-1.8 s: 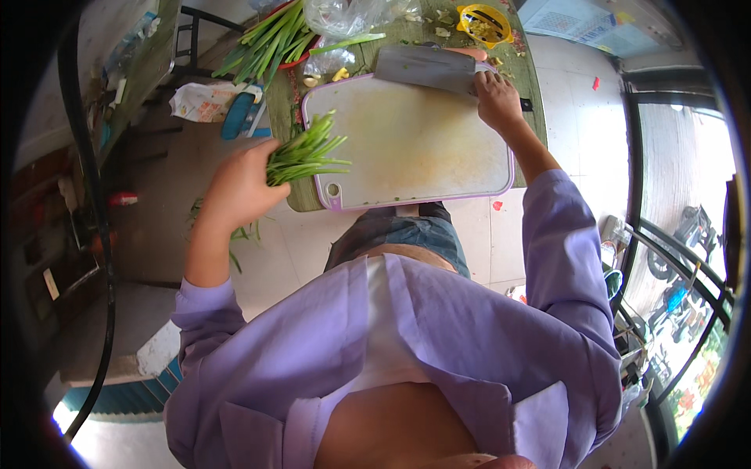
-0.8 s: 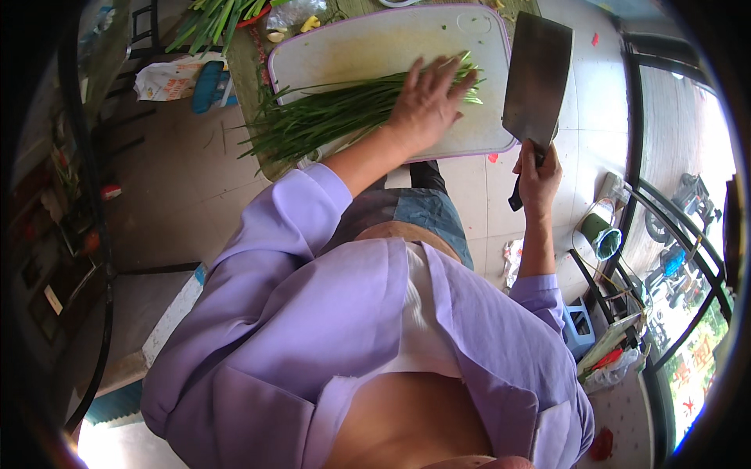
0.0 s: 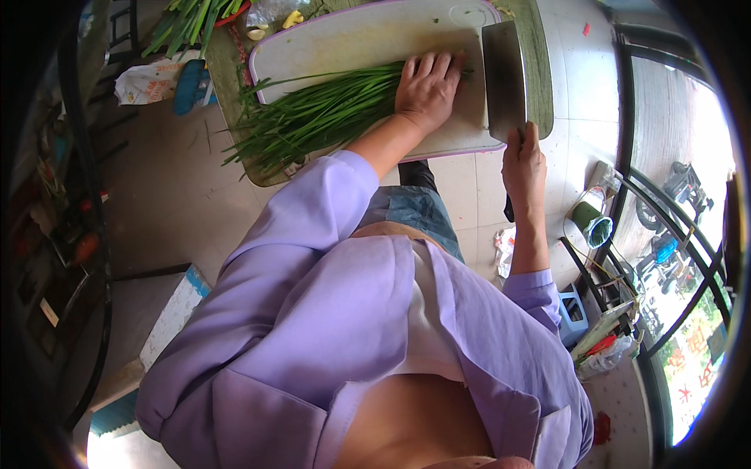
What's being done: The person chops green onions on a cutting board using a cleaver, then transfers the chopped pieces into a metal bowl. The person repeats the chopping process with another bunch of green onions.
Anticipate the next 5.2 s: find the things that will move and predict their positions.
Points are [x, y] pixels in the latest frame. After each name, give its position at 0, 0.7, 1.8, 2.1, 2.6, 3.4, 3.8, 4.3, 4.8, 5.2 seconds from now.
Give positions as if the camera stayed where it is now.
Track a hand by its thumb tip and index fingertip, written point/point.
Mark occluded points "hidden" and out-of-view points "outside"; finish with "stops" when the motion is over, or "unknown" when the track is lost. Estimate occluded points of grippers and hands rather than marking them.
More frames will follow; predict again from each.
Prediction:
cleaver with black handle: [506, 94] [489, 92] [493, 77] [490, 92] [475, 76] [486, 84] [470, 83] [483, 79] [462, 65] [474, 83]
left hand: [456, 82]/[461, 57] [460, 82]/[464, 66] [456, 83]/[458, 66] [457, 80]/[457, 64] [455, 83]/[457, 63] [450, 91]/[445, 58] stops
right hand: [513, 133]/[519, 130] [503, 141]/[510, 134] [498, 123]/[508, 122] [504, 141]/[512, 141] [483, 126]/[493, 125] [498, 136]/[507, 136] [485, 132]/[493, 132] [495, 132]/[505, 134] [477, 115]/[487, 116] [493, 134]/[502, 134]

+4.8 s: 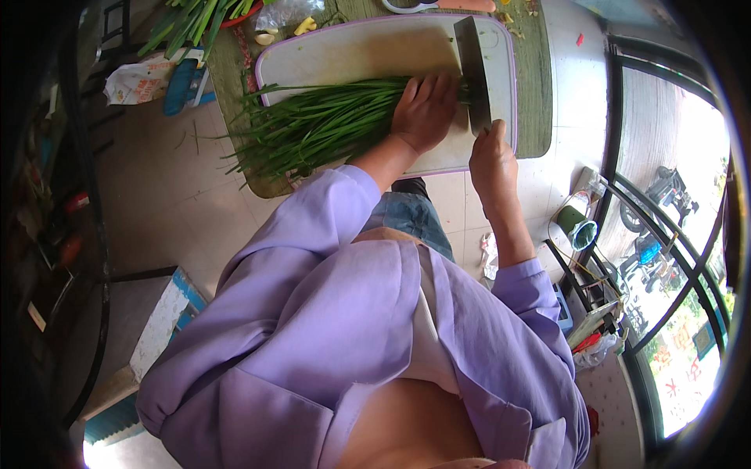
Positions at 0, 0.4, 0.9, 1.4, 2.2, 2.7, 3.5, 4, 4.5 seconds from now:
cleaver with black handle: [475, 87] [488, 106] [479, 72] [481, 111] [465, 74] [478, 99] [486, 86] [474, 112] [488, 115]
left hand: [453, 101]/[454, 80] [454, 100]/[452, 77] [454, 101]/[453, 78] [452, 101]/[451, 77] [440, 115]/[433, 72] [438, 111]/[438, 76] stops
right hand: [482, 133]/[492, 133] [497, 153]/[506, 153] [484, 119]/[493, 121] [488, 155]/[497, 157] [471, 120]/[481, 120] [488, 148]/[497, 148] [489, 135]/[498, 135] [486, 161]/[496, 162] [497, 167]/[507, 163]

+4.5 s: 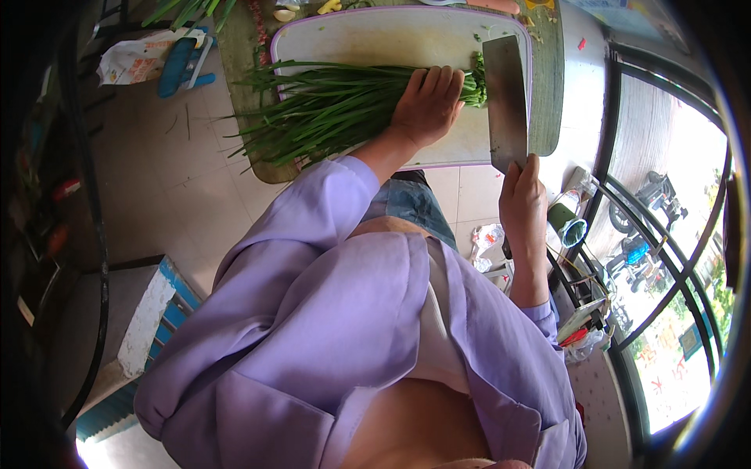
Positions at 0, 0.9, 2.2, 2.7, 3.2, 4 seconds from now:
cleaver with black handle: [507, 115] [507, 93] [483, 110] [469, 84] [471, 83] [478, 103]
left hand: [459, 102]/[458, 74] [457, 102]/[459, 72] [453, 102]/[453, 72] [456, 106]/[452, 68] [426, 102]/[435, 65] [443, 104]/[444, 71]
right hand: [512, 166]/[521, 162] [502, 134]/[510, 136] [491, 157]/[499, 160] [473, 132]/[483, 133] [474, 128]/[485, 129] [486, 150]/[495, 152]

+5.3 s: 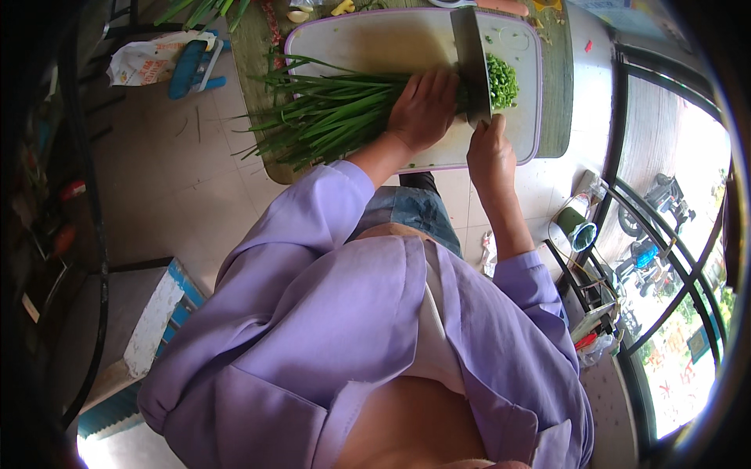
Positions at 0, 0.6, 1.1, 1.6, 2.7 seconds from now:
cleaver with black handle: [474, 79] [482, 107] [473, 79] [467, 78] [484, 110]
left hand: [453, 106]/[455, 75] [450, 102]/[449, 73] [454, 106]/[453, 69] [430, 107]/[436, 70] [444, 106]/[446, 75]
right hand: [481, 127]/[491, 128] [491, 153]/[501, 156] [478, 125]/[487, 125] [472, 125]/[482, 124] [491, 162]/[500, 164]

